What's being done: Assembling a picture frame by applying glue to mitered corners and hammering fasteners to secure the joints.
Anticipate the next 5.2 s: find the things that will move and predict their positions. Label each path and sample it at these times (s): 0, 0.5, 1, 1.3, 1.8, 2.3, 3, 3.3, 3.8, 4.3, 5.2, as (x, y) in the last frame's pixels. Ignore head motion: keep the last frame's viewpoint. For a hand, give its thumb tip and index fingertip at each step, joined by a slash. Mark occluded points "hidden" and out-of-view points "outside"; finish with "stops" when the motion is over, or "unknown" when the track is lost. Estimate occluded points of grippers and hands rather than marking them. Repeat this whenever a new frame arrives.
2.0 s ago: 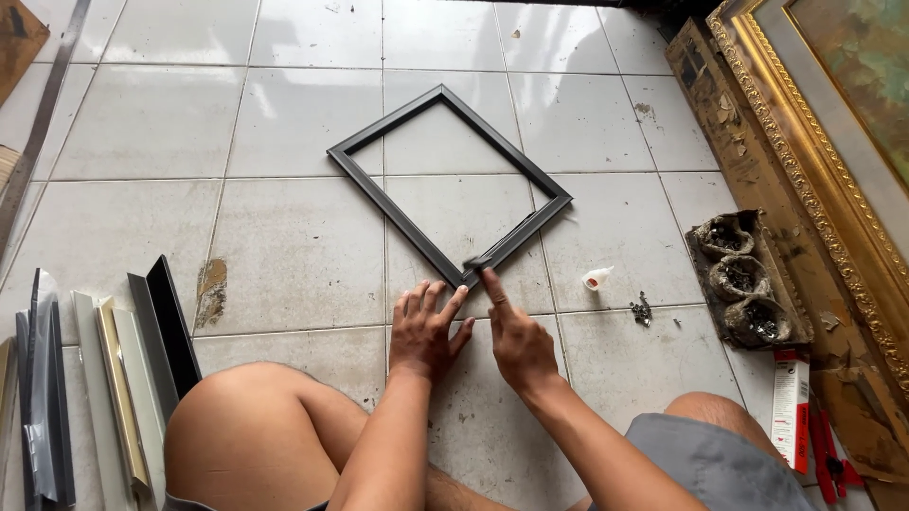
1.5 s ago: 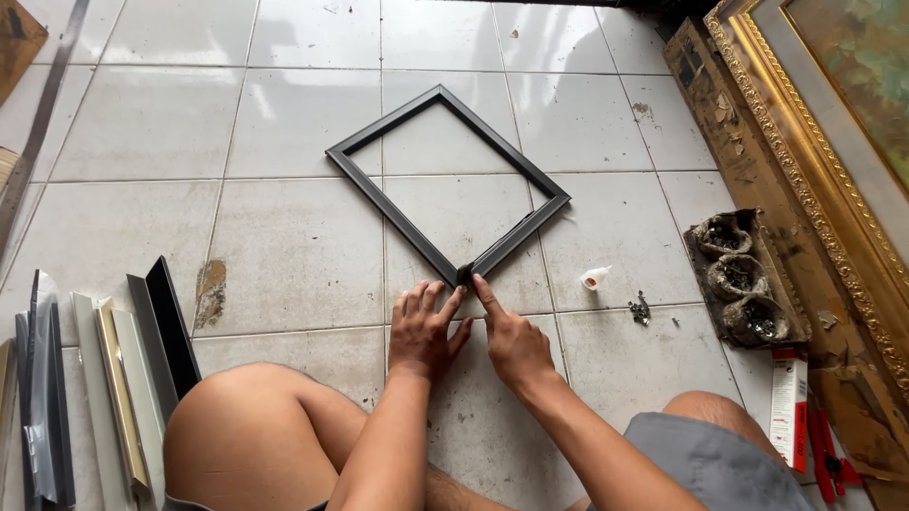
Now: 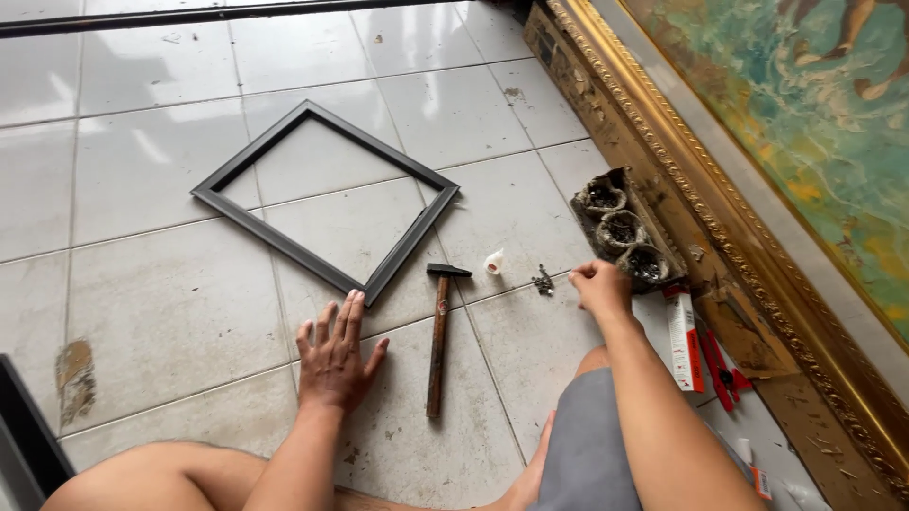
wooden-handled hammer: (439, 338) (439, 338) (439, 338) (439, 338) (439, 338) (473, 318) (416, 334) (411, 336) (418, 323) (415, 339) (413, 336)
small metal fastener: (571, 274) (400, 282) (368, 291) (368, 290) (367, 289) (366, 289) hidden hidden hidden hidden hidden
right hand: (573, 278)/(575, 273) (401, 284)/(394, 274) (376, 294)/(359, 263) (377, 294)/(362, 259) (375, 287)/(366, 259) (442, 307)/(458, 288) (387, 321)/(372, 281) (381, 326)/(361, 286) (394, 315)/(380, 271) (390, 329)/(369, 291) (386, 322)/(367, 282)

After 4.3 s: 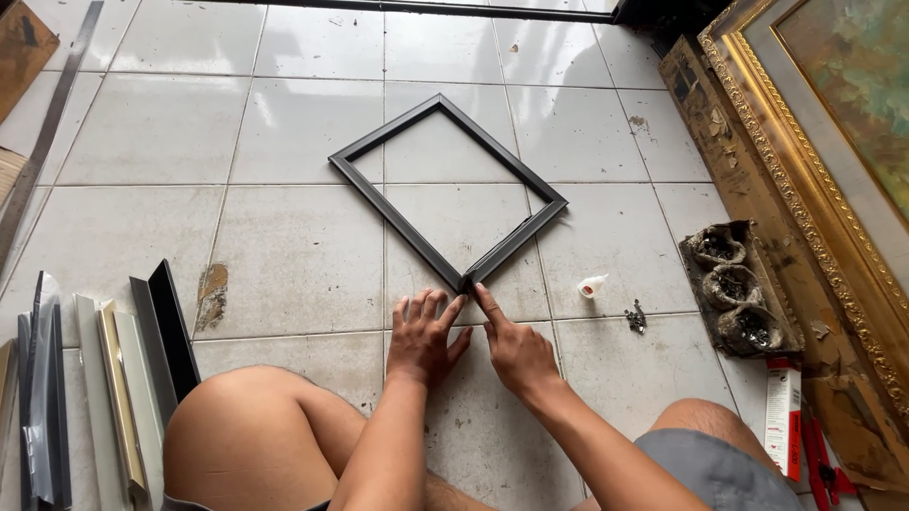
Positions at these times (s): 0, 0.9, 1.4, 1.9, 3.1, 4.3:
black picture frame: (449, 190) (447, 190) (446, 189) (445, 184) (477, 175) (462, 180)
wooden-handled hammer: (508, 341) (508, 337) (523, 341) (525, 364) stops
left hand: (469, 330)/(463, 298) (468, 329)/(463, 297) (467, 329)/(463, 297) (473, 285)/(465, 284) (453, 220)/(415, 228) (449, 247)/(437, 257)
right hand: (486, 325)/(474, 285) (485, 318)/(475, 275) (505, 321)/(508, 301) (515, 308)/(533, 345) (526, 252)/(512, 274) (480, 280)/(464, 291)

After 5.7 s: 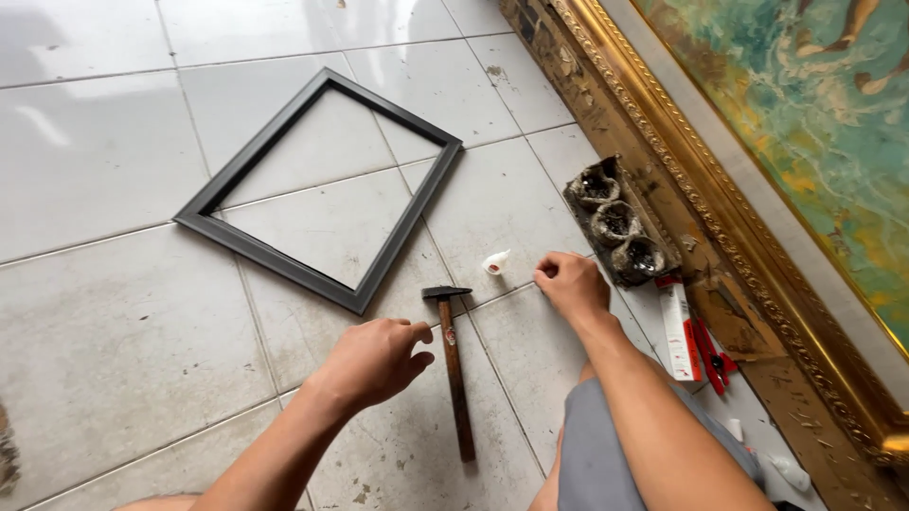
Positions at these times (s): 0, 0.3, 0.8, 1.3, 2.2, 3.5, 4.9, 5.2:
wooden-handled hammer: (454, 372) (454, 372) (454, 372) (454, 372) (454, 372) (415, 340) (424, 339) (418, 346)
small metal fastener: hidden (544, 277) (380, 299) (355, 292) (354, 295) hidden hidden hidden
left hand: (421, 355)/(426, 345) (382, 369)/(364, 351) (385, 363)/(359, 310) (385, 362)/(363, 313) (387, 363)/(366, 313) (380, 343)/(370, 306) (365, 345)/(370, 314) (365, 341)/(371, 313)
right hand: (536, 275)/(538, 274) (549, 278)/(548, 272) (381, 289)/(380, 289) (360, 290)/(360, 291) (374, 271)/(373, 267) (383, 326)/(359, 289) (403, 327)/(383, 281) (389, 331)/(368, 284)

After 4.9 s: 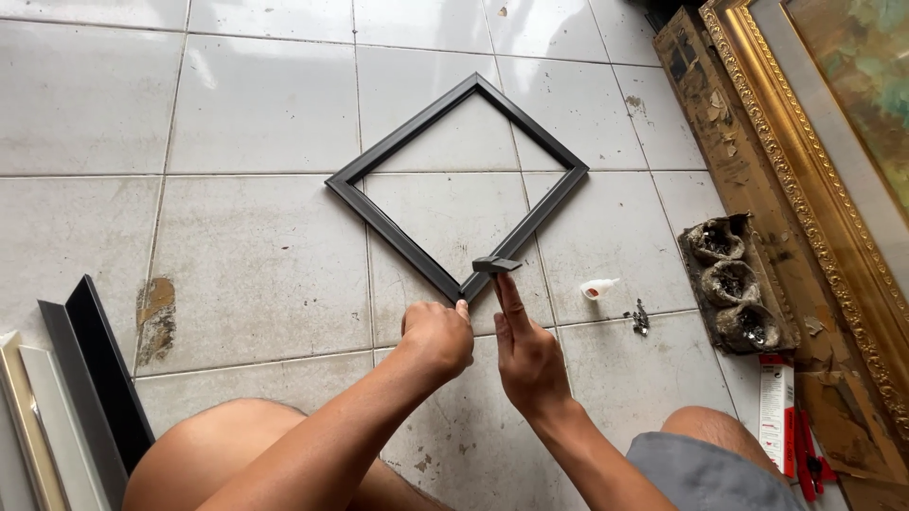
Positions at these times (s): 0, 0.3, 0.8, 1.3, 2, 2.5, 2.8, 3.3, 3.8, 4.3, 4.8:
wooden-handled hammer: (524, 341) (515, 345) (522, 346) (514, 352) (541, 375) (537, 379) (536, 380) (536, 379) (536, 379) (536, 379) (541, 368)
left hand: (455, 330)/(463, 303) (455, 326)/(463, 302) (468, 354)/(460, 307) (465, 351)/(461, 305) (444, 289)/(452, 281) (456, 289)/(461, 292) (448, 277)/(453, 277) (446, 299)/(449, 277) (452, 302)/(450, 283) (456, 301)/(455, 278) (470, 350)/(469, 304)
right hand: (508, 323)/(503, 275) (493, 323)/(484, 274) (500, 324)/(496, 280) (489, 332)/(476, 288) (523, 331)/(541, 341) (506, 326)/(531, 352) (501, 329)/(519, 347) (486, 304)/(478, 275) (476, 297)/(470, 276) (487, 297)/(482, 267) (519, 325)/(527, 304)

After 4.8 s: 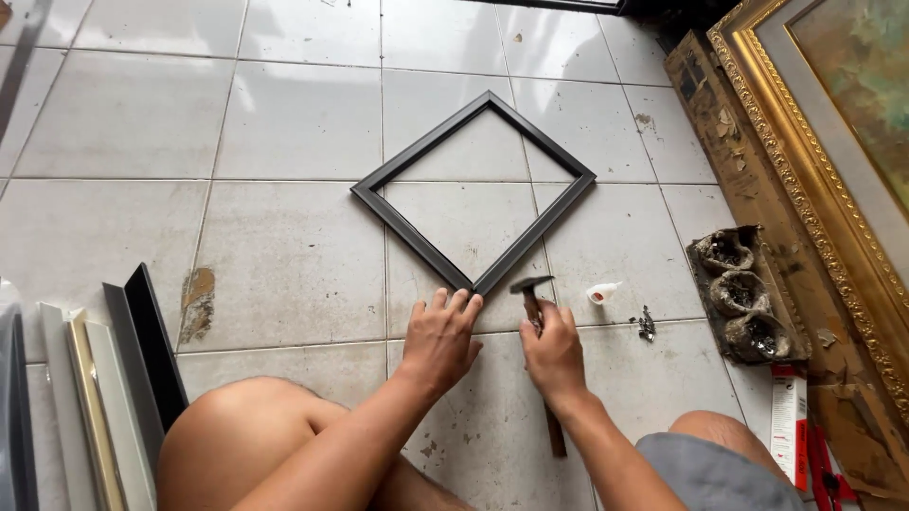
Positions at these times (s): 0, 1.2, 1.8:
wooden-handled hammer: (544, 363) (515, 344) (520, 358)
right hand: (524, 323)/(533, 304) (490, 316)/(482, 277) (507, 310)/(510, 306)

